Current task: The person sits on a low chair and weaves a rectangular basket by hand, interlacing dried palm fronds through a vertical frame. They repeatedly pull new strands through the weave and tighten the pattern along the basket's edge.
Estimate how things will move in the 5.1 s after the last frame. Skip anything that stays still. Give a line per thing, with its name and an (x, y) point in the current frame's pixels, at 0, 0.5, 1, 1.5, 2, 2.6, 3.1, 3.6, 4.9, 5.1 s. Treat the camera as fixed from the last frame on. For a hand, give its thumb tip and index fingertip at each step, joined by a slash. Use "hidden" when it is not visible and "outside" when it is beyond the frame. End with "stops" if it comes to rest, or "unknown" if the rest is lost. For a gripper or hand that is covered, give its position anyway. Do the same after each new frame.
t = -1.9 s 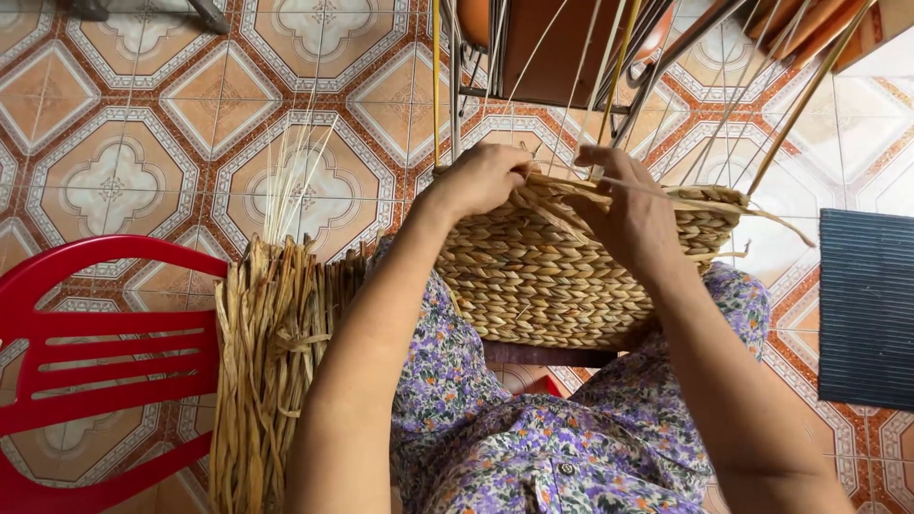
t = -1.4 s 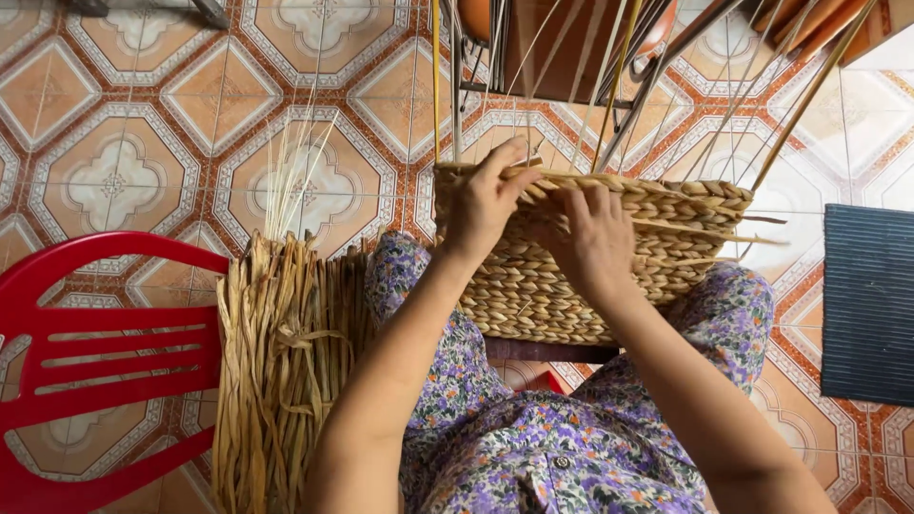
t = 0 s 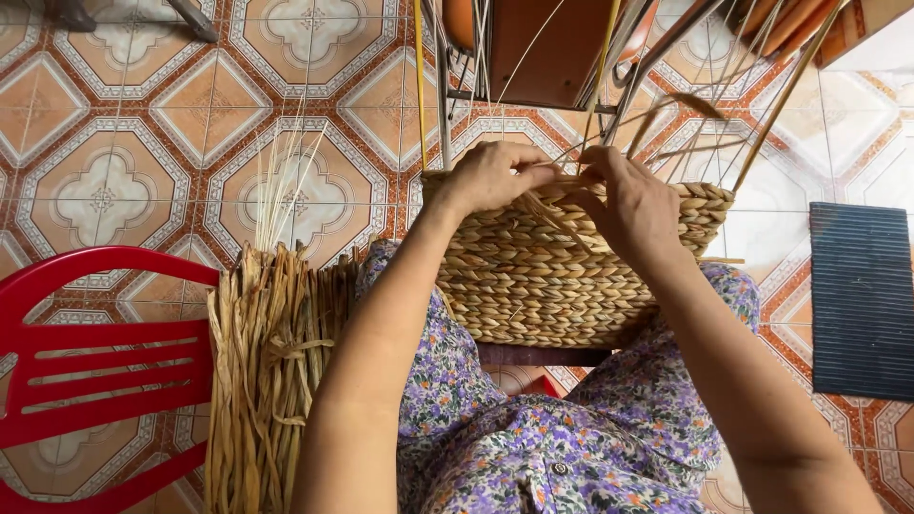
dried palm strand: (650, 121) (681, 109) (661, 101) (665, 139) (665, 113) (623, 188) (652, 206) (669, 137) (648, 187) (701, 201)
left hand: (550, 175)/(551, 173) (533, 183)/(525, 163) (557, 178)/(542, 184) (542, 175)/(536, 168) (537, 169)/(540, 167) (563, 157)/(564, 160) (556, 152)/(551, 145) (564, 177)/(554, 181) (555, 150)/(563, 144) (520, 156)/(526, 148)
right hand: (573, 190)/(591, 157) (621, 208)/(630, 191) (612, 165)/(615, 158) (523, 340)/(546, 333) (608, 130)/(596, 138) (586, 188)/(599, 185) (560, 232)/(573, 233) (588, 182)/(608, 179) (729, 180)/(723, 186) (767, 229)/(748, 225)

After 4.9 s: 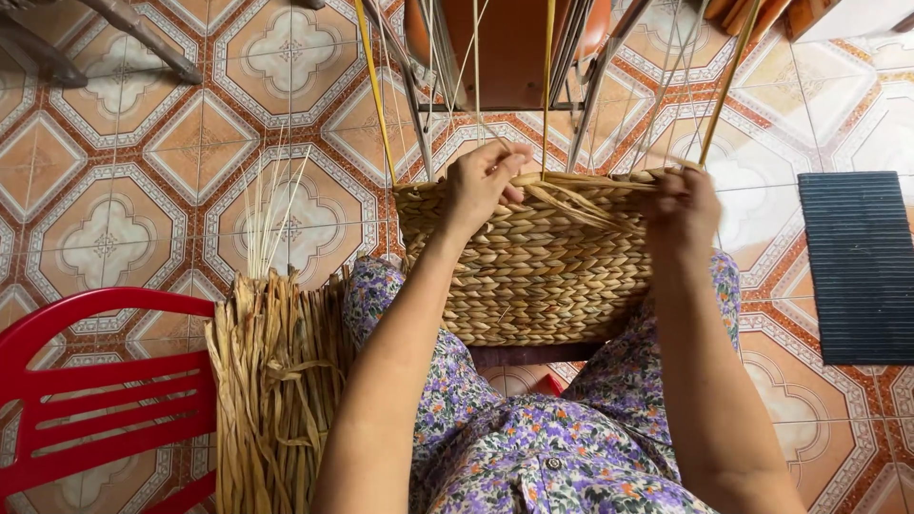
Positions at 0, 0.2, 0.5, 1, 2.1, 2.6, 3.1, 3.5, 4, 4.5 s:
woven basket on a yellow frame: (540, 257) (532, 259) (531, 264) (531, 277) (530, 267) (538, 263) (556, 266) (553, 265) (511, 265) (503, 265)
dried palm strand: (614, 183) (663, 192) (648, 187) (636, 113) (621, 192) (648, 189) (650, 159) (653, 156) (628, 239) (625, 220)
left hand: (519, 158)/(527, 151) (484, 168)/(490, 159) (519, 192)/(557, 182) (530, 185)/(537, 183) (553, 162)/(557, 167) (556, 170)/(551, 165) (564, 179)/(556, 180) (570, 187)/(578, 177) (575, 184)/(584, 182) (586, 169)/(583, 180)
right hand: (692, 168)/(688, 174) (736, 211)/(718, 209) (575, 219)/(589, 199) (559, 195)/(568, 186) (598, 202)/(615, 199) (590, 231)/(609, 206) (618, 171)/(616, 165) (598, 178)/(595, 165) (616, 201)/(610, 161) (626, 199)/(641, 190)

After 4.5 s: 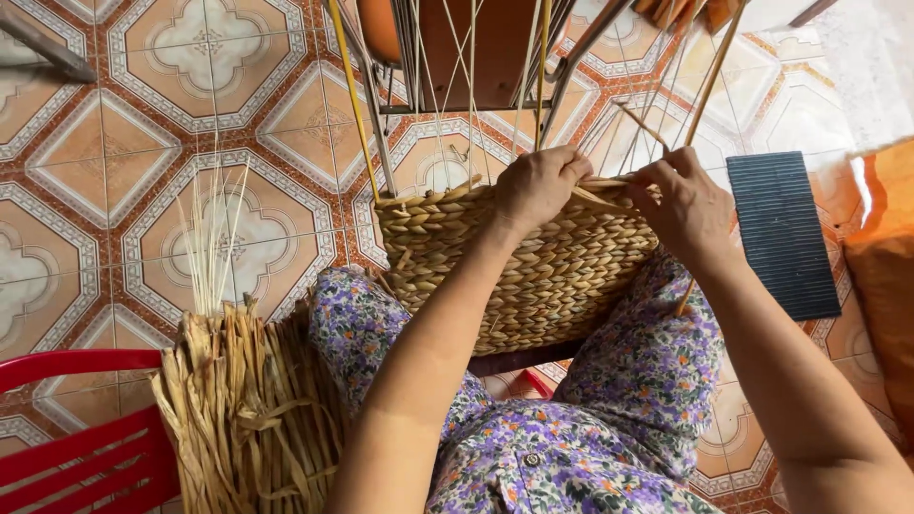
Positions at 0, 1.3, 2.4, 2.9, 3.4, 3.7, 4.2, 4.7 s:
woven basket on a yellow frame: (517, 266) (543, 267) (543, 267) (543, 267) (543, 267) (543, 267) (532, 279) (537, 282)
dried palm strand: (628, 211) (651, 226) (651, 226) (651, 226) (651, 226) (651, 226) hidden hidden
long dried palm strand: hidden (252, 444) (284, 386) (485, 285) (838, 252) (817, 225) (715, 197) (716, 190)
long dried palm strand: hidden (244, 474) (268, 444) (438, 391) (450, 310) (493, 357) stops
left hand: (590, 162)/(584, 173) (241, 377)/(240, 375) (292, 327)/(283, 317) (493, 291)/(485, 275) (399, 329)/(396, 314) (497, 268)/(494, 252) (573, 193)/(570, 189) (577, 185)/(570, 176)
right hand: (630, 190)/(643, 181) (693, 199)/(676, 203) unknown

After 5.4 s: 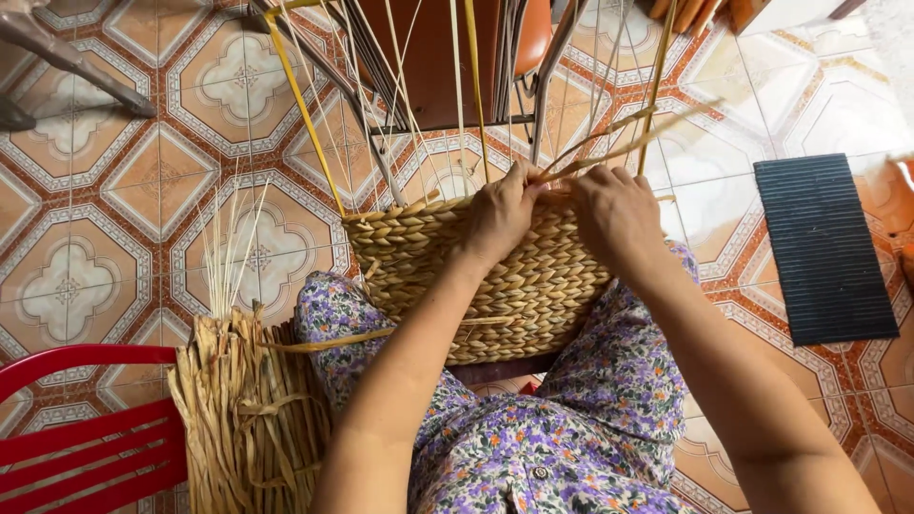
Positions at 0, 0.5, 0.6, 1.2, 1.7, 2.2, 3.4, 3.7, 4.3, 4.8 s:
long dried palm strand: (628, 146) (630, 173) (611, 180) (609, 185) (643, 203) (621, 190) (731, 209) (623, 185) (632, 206) (659, 128)
left hand: (537, 183)/(538, 177) (553, 175)/(555, 174) (550, 175)/(557, 179) (556, 173)/(548, 154) (559, 163)/(559, 168) (560, 172)/(562, 175) (574, 176)/(575, 176) (579, 157)/(575, 167) (576, 159)/(576, 156) (575, 176)/(571, 170)
right hand: (558, 201)/(555, 191) (601, 179)/(583, 173) (587, 184)/(586, 163) (580, 220)/(594, 207) (586, 209)/(602, 195) (609, 198)/(587, 197) (626, 168)/(609, 156) (615, 182)/(626, 180) (586, 195)/(604, 191) (599, 177)/(595, 164)

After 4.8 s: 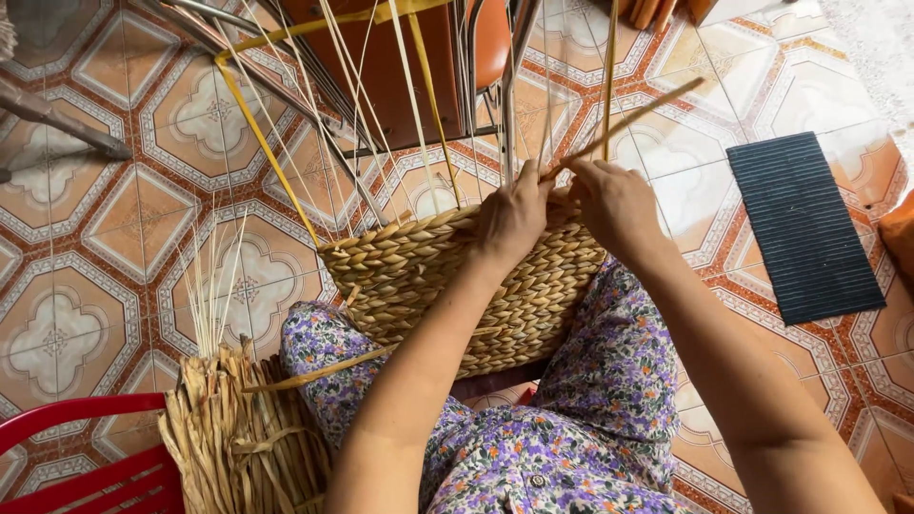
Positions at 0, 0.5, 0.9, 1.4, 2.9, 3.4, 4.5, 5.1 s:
long dried palm strand: (621, 126) (637, 179) (599, 190) (626, 170) (599, 187) (594, 192) (603, 166) (625, 177)
left hand: (546, 181)/(541, 175) (558, 180)/(559, 176) (563, 164)/(562, 167) (560, 169)/(553, 149) (575, 167)/(579, 169) (576, 168)/(564, 146) (580, 172)/(581, 169) (473, 267)/(466, 254)
right hand: (567, 181)/(562, 168) (590, 182)/(575, 180) (585, 183)/(602, 180) (590, 205)/(601, 199) (592, 189)/(606, 163) (587, 203)/(606, 185) (604, 166)/(610, 151) (650, 190)/(647, 182)

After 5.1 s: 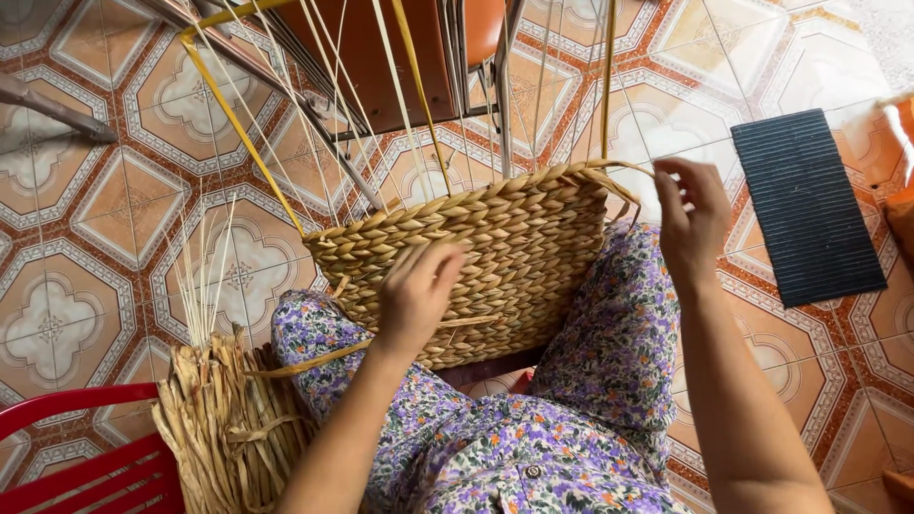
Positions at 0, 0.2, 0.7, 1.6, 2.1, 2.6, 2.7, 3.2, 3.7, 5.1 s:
long dried palm strand: (364, 344) (377, 346) (433, 335) (871, 197) (662, 187) (622, 173) (628, 170) (713, 87) (669, 66) (648, 148)
left hand: (465, 261)/(458, 247) (400, 358)/(374, 330) (456, 327)/(460, 327) (573, 179)/(570, 162) (579, 190)/(575, 186) (578, 152)/(568, 137) (578, 157)/(569, 143) (595, 163)/(582, 167) (580, 147)/(573, 152) (599, 144)/(594, 133)
right hand: (648, 178)/(645, 169) (643, 219)/(635, 212) (556, 275)/(538, 262) (743, 145)/(731, 130) (597, 173)/(593, 153) (593, 191)/(608, 186) (592, 205)/(610, 202) (639, 141)/(639, 147) (610, 135)/(600, 117) (702, 111)/(683, 116)

